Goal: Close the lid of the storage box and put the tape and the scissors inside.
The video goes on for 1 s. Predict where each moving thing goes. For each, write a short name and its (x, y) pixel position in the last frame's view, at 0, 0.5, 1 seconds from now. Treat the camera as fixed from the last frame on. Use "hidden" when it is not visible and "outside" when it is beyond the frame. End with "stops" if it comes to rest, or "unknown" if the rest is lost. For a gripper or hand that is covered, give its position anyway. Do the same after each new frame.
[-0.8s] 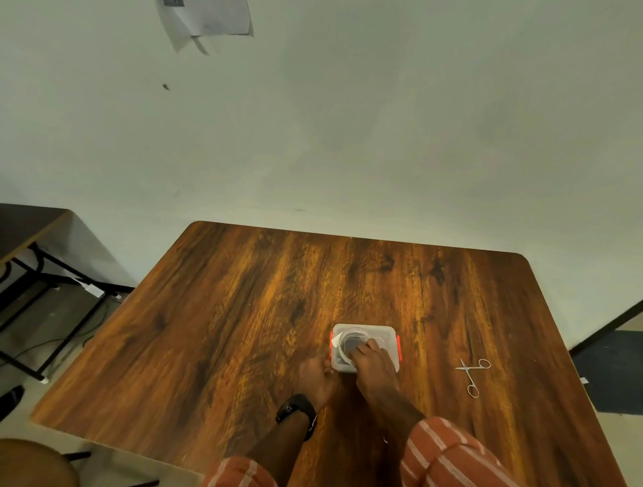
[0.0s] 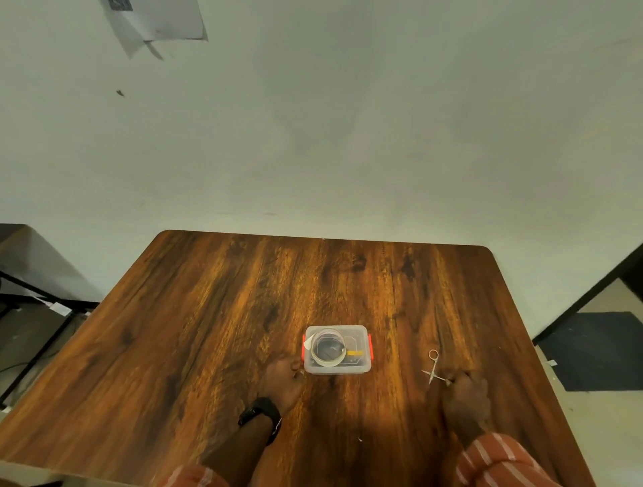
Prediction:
small metal scissors: (435, 375) (421, 370) (406, 365)

